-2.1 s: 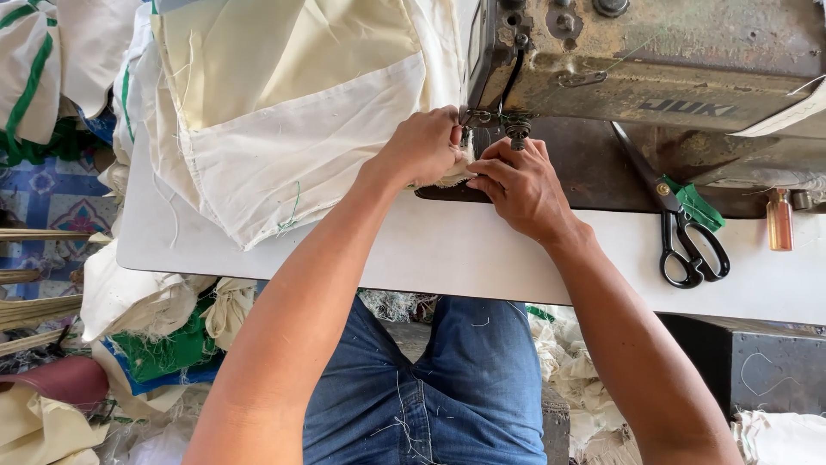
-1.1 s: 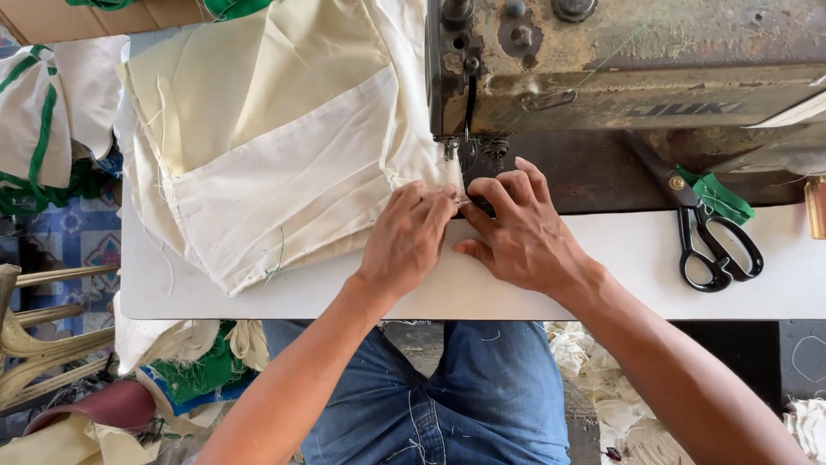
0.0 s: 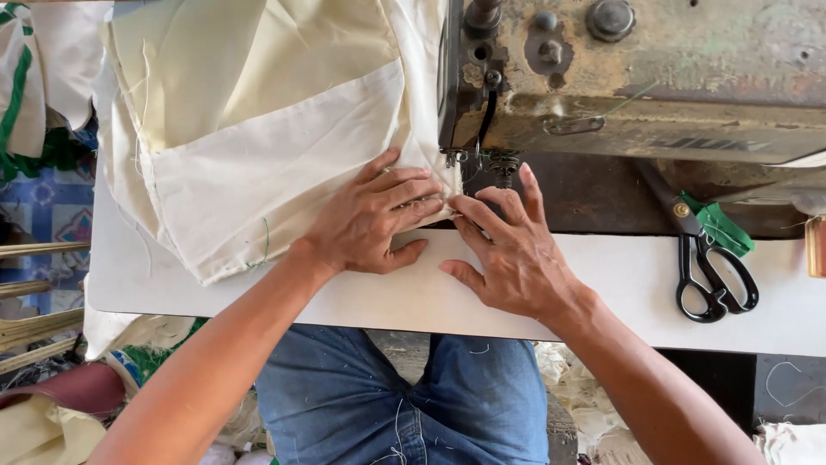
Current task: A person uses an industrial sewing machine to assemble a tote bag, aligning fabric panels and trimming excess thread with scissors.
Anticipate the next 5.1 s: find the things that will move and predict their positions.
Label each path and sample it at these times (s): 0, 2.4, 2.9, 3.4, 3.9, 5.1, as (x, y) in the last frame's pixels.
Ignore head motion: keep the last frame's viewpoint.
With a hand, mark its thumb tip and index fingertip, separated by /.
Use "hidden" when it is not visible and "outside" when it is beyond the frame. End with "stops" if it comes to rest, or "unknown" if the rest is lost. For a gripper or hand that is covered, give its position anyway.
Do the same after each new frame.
cream and white tote bag with green handles: (277, 114) (260, 70) (261, 112) (336, 243) (331, 289) (288, 271)
left hand: (431, 242)/(446, 200) (420, 199)/(441, 164) (428, 207)/(425, 154) (374, 307)/(311, 252) (270, 238)/(247, 199) (450, 178)/(426, 128)

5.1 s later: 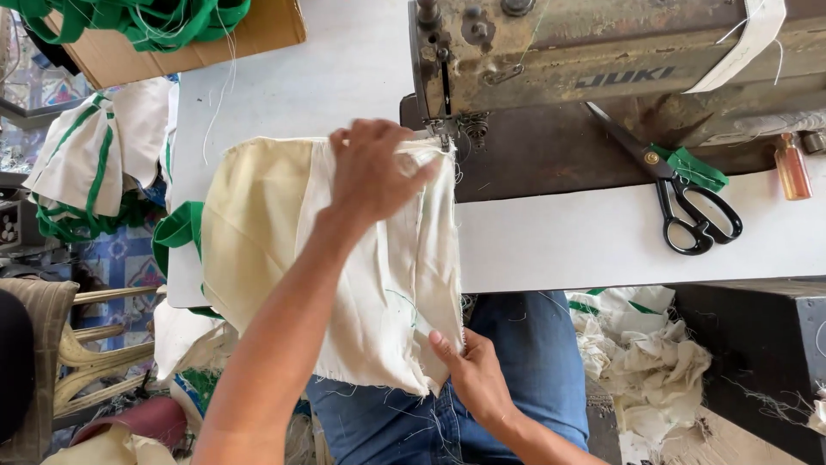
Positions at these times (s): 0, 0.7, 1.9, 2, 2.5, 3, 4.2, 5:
cream and white tote bag with green handles: (323, 258) (327, 254) (335, 246) (336, 247) (338, 249) (331, 252) (326, 255) (318, 255)
left hand: (435, 167)/(411, 136) (413, 154)/(410, 151) (431, 141)/(421, 138) (431, 142)/(419, 141) (431, 144)/(423, 142) (428, 142)/(421, 142) (424, 141)/(424, 146) (419, 155)/(410, 162)
right hand: (432, 337)/(428, 342) (460, 318)/(453, 320) (450, 299)/(468, 331) (451, 299)/(481, 334) (468, 294)/(454, 289) (459, 222)/(460, 216) (448, 215)/(454, 223) (452, 221)/(439, 223)

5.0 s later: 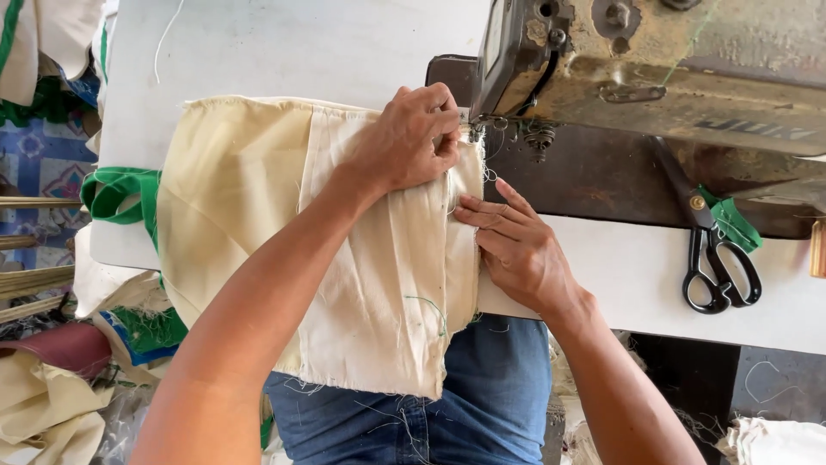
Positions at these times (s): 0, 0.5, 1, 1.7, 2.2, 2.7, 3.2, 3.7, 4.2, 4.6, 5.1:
cream and white tote bag with green handles: (310, 243) (312, 229) (313, 229) (318, 222) (324, 223) (324, 228) (322, 231) (314, 216) (314, 200) (320, 195) (311, 181)
left hand: (452, 142)/(441, 150) (456, 136)/(443, 143) (457, 129)/(450, 127) (447, 194)/(449, 187) (440, 199)/(417, 196) (440, 204)/(451, 193) (436, 206)/(468, 177) (436, 197)/(471, 173) (441, 172)/(469, 148) (443, 168)/(470, 147) (434, 371)/(439, 308)
right hand: (478, 237)/(464, 238) (476, 237)/(465, 233) (471, 211)/(481, 227) (474, 270)/(478, 269) (477, 260)/(477, 263) (482, 264)/(479, 269) (480, 269)/(479, 274) (472, 256)/(477, 265) (470, 232)/(474, 238) (477, 227)/(475, 236) (466, 305)/(458, 300)

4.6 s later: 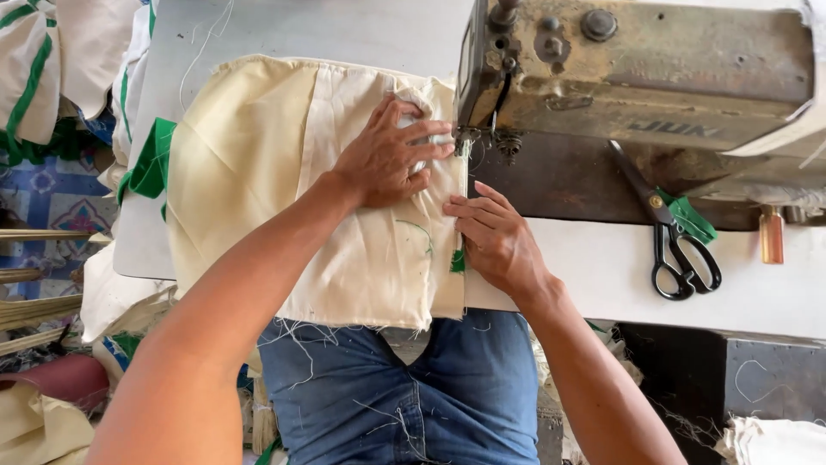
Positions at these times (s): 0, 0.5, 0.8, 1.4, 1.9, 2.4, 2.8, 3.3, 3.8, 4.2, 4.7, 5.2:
cream and white tote bag with green handles: (310, 191) (301, 172) (316, 179) (330, 192) (332, 187) (338, 195) (341, 205) (322, 189) (326, 195) (325, 186) (326, 192) (316, 192)
left hand: (425, 169)/(450, 150) (418, 355)/(422, 295) (410, 317)/(405, 316) (431, 316)/(421, 309) (433, 304)/(431, 303) (440, 329)/(434, 325) (443, 322)/(436, 321) (450, 320)/(427, 316) (457, 268)/(448, 251) (451, 265)/(447, 248) (448, 263)/(462, 205) (449, 235)/(457, 174)
right hand: (456, 217)/(455, 226) (447, 290)/(440, 287) (447, 322)/(438, 316) (439, 317)/(434, 318) (447, 330)/(439, 321) (474, 328)/(453, 316) (458, 317)/(446, 317) (470, 350)/(451, 323) (464, 338)/(447, 329) (457, 327)/(451, 323) (466, 326)/(454, 327) (448, 317)/(445, 327)

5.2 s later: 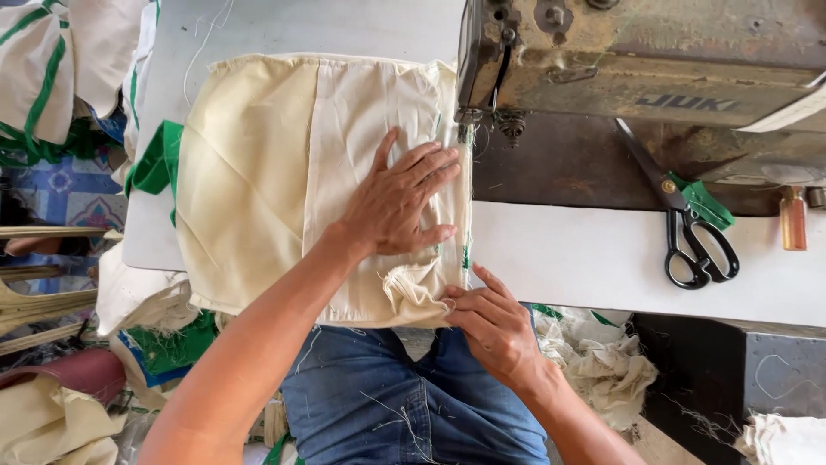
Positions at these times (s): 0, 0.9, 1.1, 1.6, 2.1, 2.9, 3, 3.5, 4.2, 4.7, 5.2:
cream and white tote bag with green handles: (318, 187) (322, 154) (324, 152) (313, 176) (323, 159) (316, 171) (308, 155) (313, 143) (301, 164) (309, 154) (308, 141)
left hand: (452, 229)/(459, 168) (458, 188)/(456, 157) (456, 176)/(457, 145) (327, 188)/(305, 158) (105, 244)/(171, 220) (202, 146)/(123, 101) (301, 178)/(262, 128) (444, 228)/(444, 191) (455, 248)/(457, 207) (445, 233)/(449, 189) (448, 219)/(445, 183)
right hand: (451, 310)/(448, 320) (457, 268)/(455, 278) (456, 253)/(458, 263) (458, 277)/(450, 287) (467, 267)/(455, 266) (448, 272)/(444, 282) (441, 260)/(435, 272) (451, 285)/(445, 285) (453, 298)/(453, 300) (444, 283)/(446, 285) (446, 259)/(449, 266)

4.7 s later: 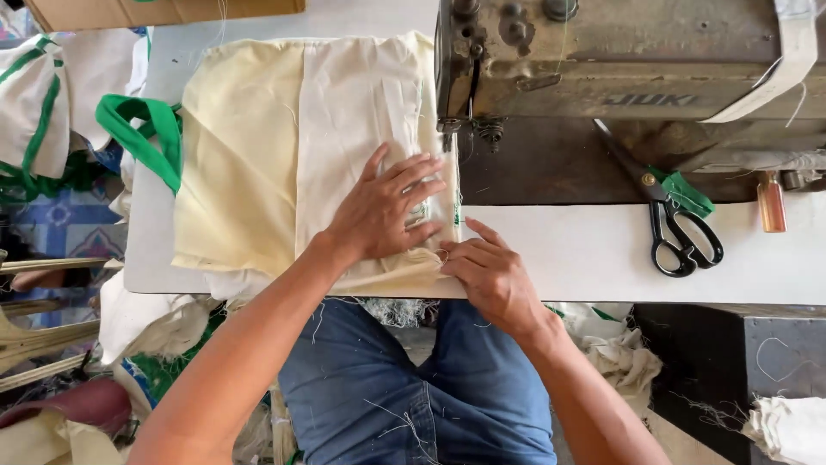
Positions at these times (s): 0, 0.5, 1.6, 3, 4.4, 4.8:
cream and white tote bag with green handles: (310, 161) (308, 151) (303, 137) (307, 109) (303, 105) (311, 100)
left hand: (440, 227)/(441, 187) (442, 215)/(437, 183) (435, 187)/(438, 180) (405, 212)/(412, 193) (445, 210)/(443, 205) (447, 208)/(442, 204)
right hand: (442, 267)/(444, 271) (442, 247)/(446, 255) (439, 216)/(443, 229) (452, 193)/(450, 198) (448, 241)/(458, 215) (446, 249)/(457, 219)

